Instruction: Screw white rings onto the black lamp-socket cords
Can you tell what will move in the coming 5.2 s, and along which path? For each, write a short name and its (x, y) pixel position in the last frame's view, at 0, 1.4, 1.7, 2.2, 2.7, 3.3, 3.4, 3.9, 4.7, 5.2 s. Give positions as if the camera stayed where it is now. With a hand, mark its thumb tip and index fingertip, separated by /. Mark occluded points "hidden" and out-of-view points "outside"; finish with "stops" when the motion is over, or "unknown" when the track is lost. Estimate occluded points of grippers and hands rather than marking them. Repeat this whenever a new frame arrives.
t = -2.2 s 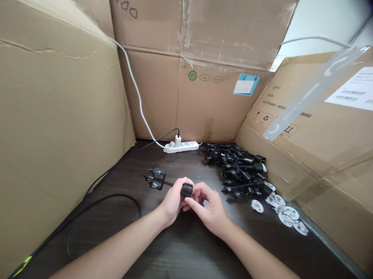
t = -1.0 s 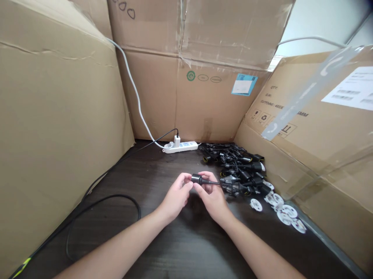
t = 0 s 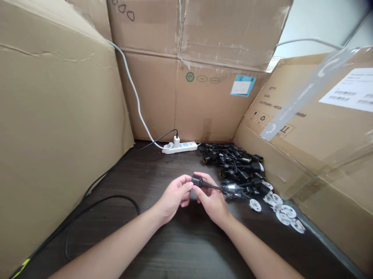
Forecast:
black lamp socket with three-headed stem: (199, 181) (203, 193) (205, 191) (205, 191) (204, 191) (203, 190) (204, 190) (203, 193) (204, 192) (206, 192)
left hand: (196, 182)/(194, 185) (200, 186)/(196, 193) (202, 189)/(199, 190) (203, 188)/(197, 191) (199, 186)/(196, 192) (200, 188)/(197, 193) (200, 188)/(198, 193) (201, 186)/(196, 194) (203, 189)/(199, 193) (203, 191)/(197, 194)
right hand: (193, 186)/(193, 175) (201, 182)/(201, 192) (204, 179)/(201, 191) stops

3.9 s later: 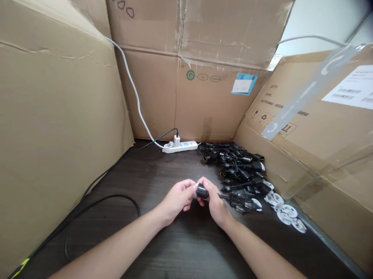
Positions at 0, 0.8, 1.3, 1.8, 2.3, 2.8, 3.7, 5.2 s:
black lamp socket with three-headed stem: (203, 192) (205, 191) (206, 191) (209, 190) (209, 191) (209, 193) (207, 194) (211, 189)
white plastic ring: (196, 189) (198, 189) (199, 189) (202, 187) (203, 190) (202, 192) (200, 192) (204, 188)
left hand: (201, 185)/(196, 193) (203, 189)/(200, 192) (203, 190)/(198, 193) (206, 191)/(208, 199) (206, 193)/(209, 199) (206, 194)/(203, 201) (203, 190)/(198, 196) (205, 196)/(207, 195)

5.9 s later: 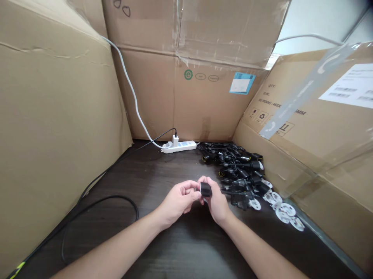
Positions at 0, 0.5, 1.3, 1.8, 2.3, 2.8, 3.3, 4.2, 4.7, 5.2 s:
left hand: (204, 193)/(202, 192) (207, 196)/(202, 194) (206, 198)/(197, 198) (205, 198)/(198, 198) (205, 194)/(203, 194) (205, 191)/(204, 192) (205, 190)/(203, 194) (205, 190)/(202, 194) (204, 190)/(202, 194) (201, 189)/(199, 195)

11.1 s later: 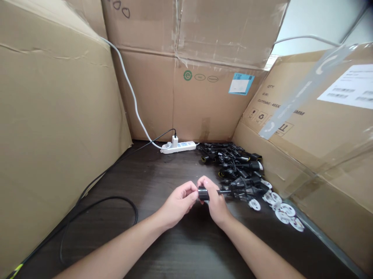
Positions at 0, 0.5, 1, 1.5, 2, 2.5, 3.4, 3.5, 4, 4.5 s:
black lamp socket with three-headed stem: (205, 194) (203, 194) (203, 193) (204, 193) (203, 193) (201, 192) (185, 187) (183, 182) (184, 182) (182, 189)
white plastic ring: (198, 193) (196, 193) (197, 193) (198, 194) (197, 194) (195, 194) (192, 189) (192, 188) (190, 186) (189, 190)
left hand: (203, 190)/(195, 197) (203, 192)/(196, 197) (203, 192)/(196, 196) (202, 194)/(197, 197) (203, 191)/(197, 197) (198, 194)/(196, 198) (194, 193)/(196, 189) (191, 184)/(189, 185) (185, 172)/(189, 187) (185, 179)/(187, 188)
right hand: (204, 179)/(200, 191) (203, 180)/(200, 192) (202, 179)/(198, 192) (199, 179)/(197, 193) (199, 178)/(197, 192) (198, 177)/(196, 192) (187, 193)/(188, 185) (188, 191)/(188, 183) (188, 189)/(187, 189) (185, 192)/(184, 199)

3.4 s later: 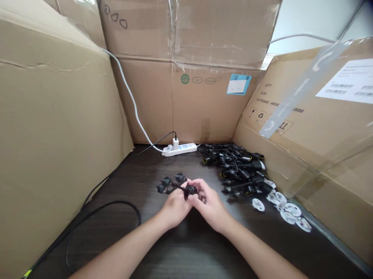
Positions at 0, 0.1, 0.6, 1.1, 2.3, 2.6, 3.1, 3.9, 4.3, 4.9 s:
left hand: (197, 195)/(198, 191) (193, 186)/(191, 187) (186, 175)/(191, 189) (187, 181)/(189, 190) (185, 181)/(190, 193) (191, 184)/(191, 190) (190, 182)/(190, 188) (186, 180)/(188, 189) stops
right hand: (189, 196)/(190, 187) (190, 194)/(190, 185) (190, 192)/(189, 192) (187, 194)/(187, 201) (191, 193)/(197, 207) (192, 189)/(196, 206) (189, 191)/(185, 195) (185, 197)/(183, 198) (186, 193)/(184, 203) (187, 194)/(188, 200)

